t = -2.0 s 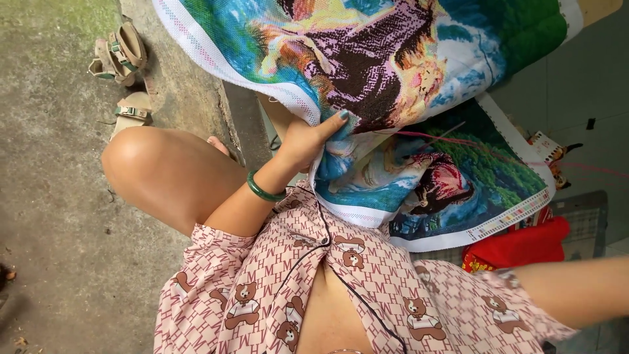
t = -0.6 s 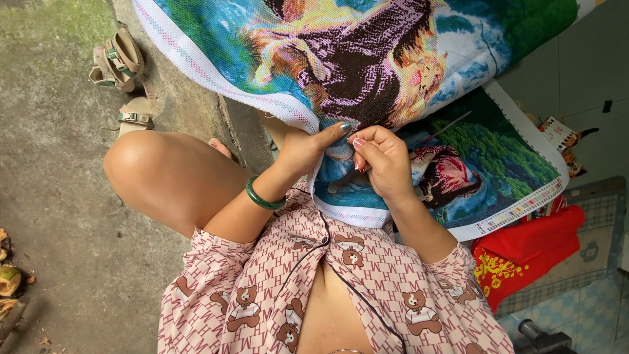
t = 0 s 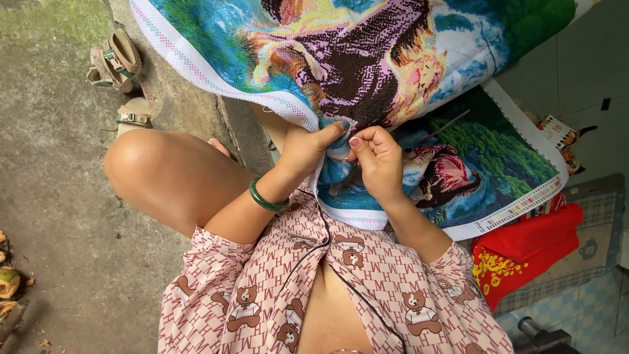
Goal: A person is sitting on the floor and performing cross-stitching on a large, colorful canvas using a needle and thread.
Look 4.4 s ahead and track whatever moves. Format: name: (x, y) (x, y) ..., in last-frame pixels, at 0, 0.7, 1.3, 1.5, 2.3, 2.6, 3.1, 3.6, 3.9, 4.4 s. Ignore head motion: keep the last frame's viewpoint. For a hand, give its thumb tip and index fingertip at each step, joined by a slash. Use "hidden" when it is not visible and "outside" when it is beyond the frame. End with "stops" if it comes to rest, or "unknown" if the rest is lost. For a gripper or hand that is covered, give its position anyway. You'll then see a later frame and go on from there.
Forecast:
needle with pink thread: (352, 135) (352, 135) (354, 133) (366, 133) (357, 137) (354, 138) (506, 147) (420, 139) (366, 133) (352, 144)
left hand: (350, 132)/(335, 124) (350, 135)/(335, 123) (355, 134)/(337, 124) (355, 131)/(337, 118) (350, 132)/(330, 116) (359, 137)/(336, 114) (337, 138)/(324, 139) (348, 128)/(328, 107) (353, 123)/(333, 117) (347, 136)/(325, 121)
right hand: (351, 137)/(349, 141) (353, 133)/(353, 143) (354, 133)/(353, 143) (368, 131)/(374, 123) (351, 151)/(382, 136) (344, 143)/(351, 103) outside unknown

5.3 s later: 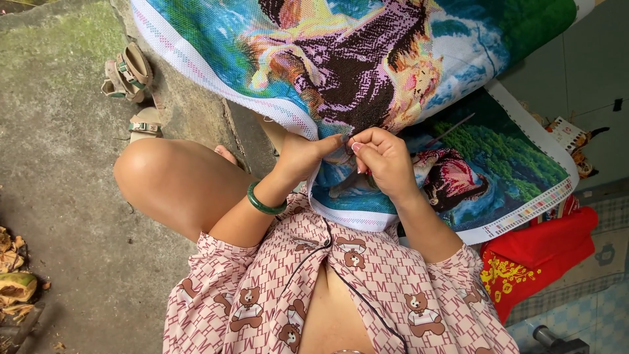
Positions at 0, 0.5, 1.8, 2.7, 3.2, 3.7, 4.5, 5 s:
needle with pink thread: (349, 143) (348, 141) (498, 151) (380, 143) (358, 129) (358, 129) (354, 131) (354, 133)
left hand: (348, 143)/(331, 134) (351, 131)/(332, 127) (338, 123)/(332, 122) (335, 118)/(324, 109) (335, 118)/(325, 109) (333, 120)/(324, 110) (350, 139)/(334, 122) (355, 137)/(336, 111)
right hand: (354, 146)/(347, 145) (352, 145)/(346, 146) (544, 190)/(555, 176) (396, 145)/(387, 142) (361, 131)/(359, 128) (363, 129)/(361, 128) (367, 127)/(362, 131) (361, 125)/(360, 135)

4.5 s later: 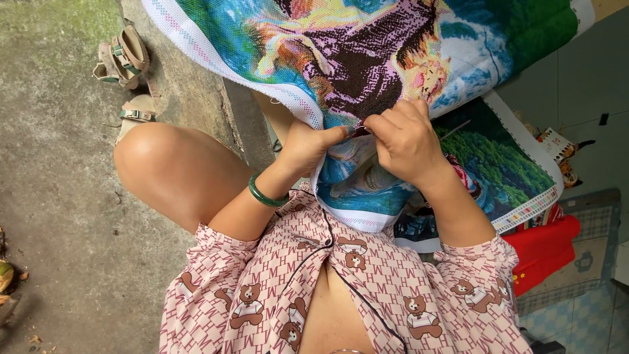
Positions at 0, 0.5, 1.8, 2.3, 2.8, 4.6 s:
needle with pink thread: (361, 126) (360, 128) (361, 131) (361, 131) (363, 131) (473, 166)
left hand: (355, 134)/(338, 117) (360, 132)/(341, 106) (363, 133)/(344, 103) (367, 133)/(348, 103) (365, 134)/(345, 105) (352, 128)/(340, 116)
right hand: (374, 122)/(368, 126) (367, 121)/(366, 130) (365, 125)/(367, 129) (367, 126)/(369, 130) (367, 128)/(370, 129) (495, 180)/(503, 170)

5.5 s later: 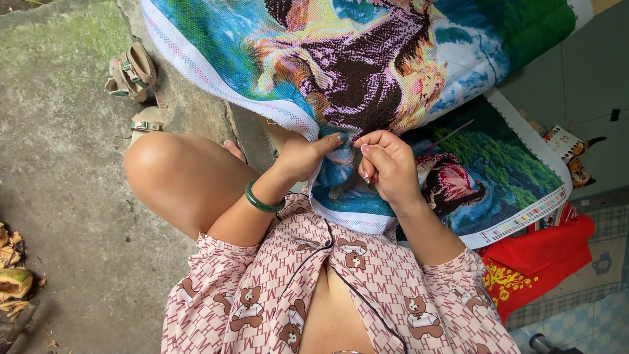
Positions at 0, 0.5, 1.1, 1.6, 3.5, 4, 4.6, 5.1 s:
needle with pink thread: (356, 147) (357, 141) (359, 139) (357, 142) hidden hidden (586, 249) (353, 145)
left hand: (350, 139)/(333, 133) (350, 140)/(333, 134) (362, 132)/(346, 123) (358, 137)/(349, 116) (351, 139)/(333, 125) (354, 128)/(332, 113) (352, 128)/(341, 122) (355, 140)/(331, 126)

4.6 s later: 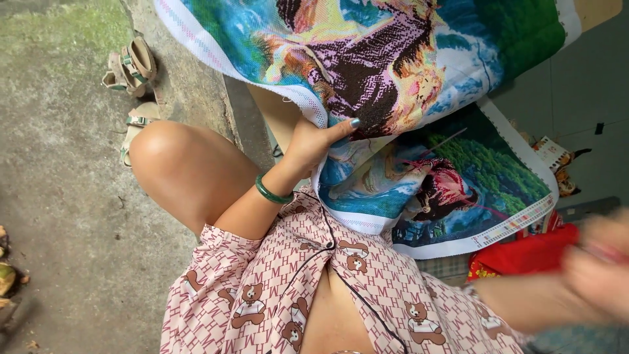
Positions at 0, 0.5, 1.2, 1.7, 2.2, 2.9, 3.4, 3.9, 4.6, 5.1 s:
needle with pink thread: (580, 246) (355, 142) (356, 141) (358, 140) (359, 139) (364, 138) (485, 149) (509, 148) (359, 140) (359, 140)
left hand: (356, 124)/(343, 120) (356, 138)/(333, 125) (353, 144)/(338, 135) (372, 134)/(343, 125) (364, 129)/(352, 113) (366, 141)/(347, 130) (347, 127)/(352, 119) (354, 121)/(342, 109) (355, 135)/(343, 127) (359, 134)/(345, 125)
right hand: (612, 225)/(615, 212) (365, 143)/(358, 141) (363, 147)/(356, 145) (363, 146)/(357, 148) (360, 142)/(356, 148) (368, 130)/(389, 115) (612, 171)/(597, 166) outside/(627, 120) (366, 144)/(360, 142) (365, 145)/(359, 142)

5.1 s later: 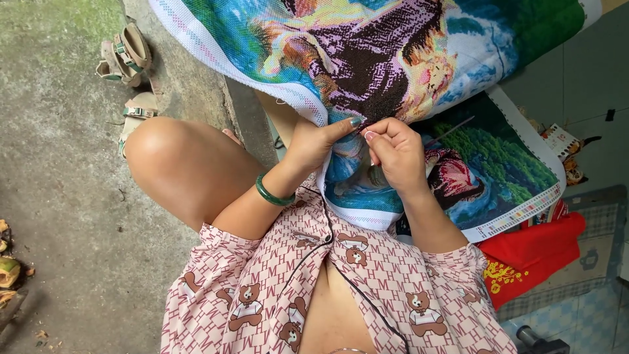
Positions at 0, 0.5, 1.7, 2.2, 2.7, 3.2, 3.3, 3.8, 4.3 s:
needle with pink thread: (363, 131) (363, 130) (365, 129) (362, 131) (504, 159) (485, 144) (529, 152) (363, 130) (363, 129)
left hand: (364, 125)/(348, 115) (364, 128)/(346, 117) (365, 130)/(350, 115) (367, 137)/(349, 124) (361, 129)/(343, 122) stops
right hand: (369, 136)/(363, 133) (366, 136)/(361, 137) (369, 127)/(368, 136) (371, 117)/(390, 95) outside outside (584, 133)/(595, 113) (369, 135)/(363, 133) (370, 135)/(364, 134)

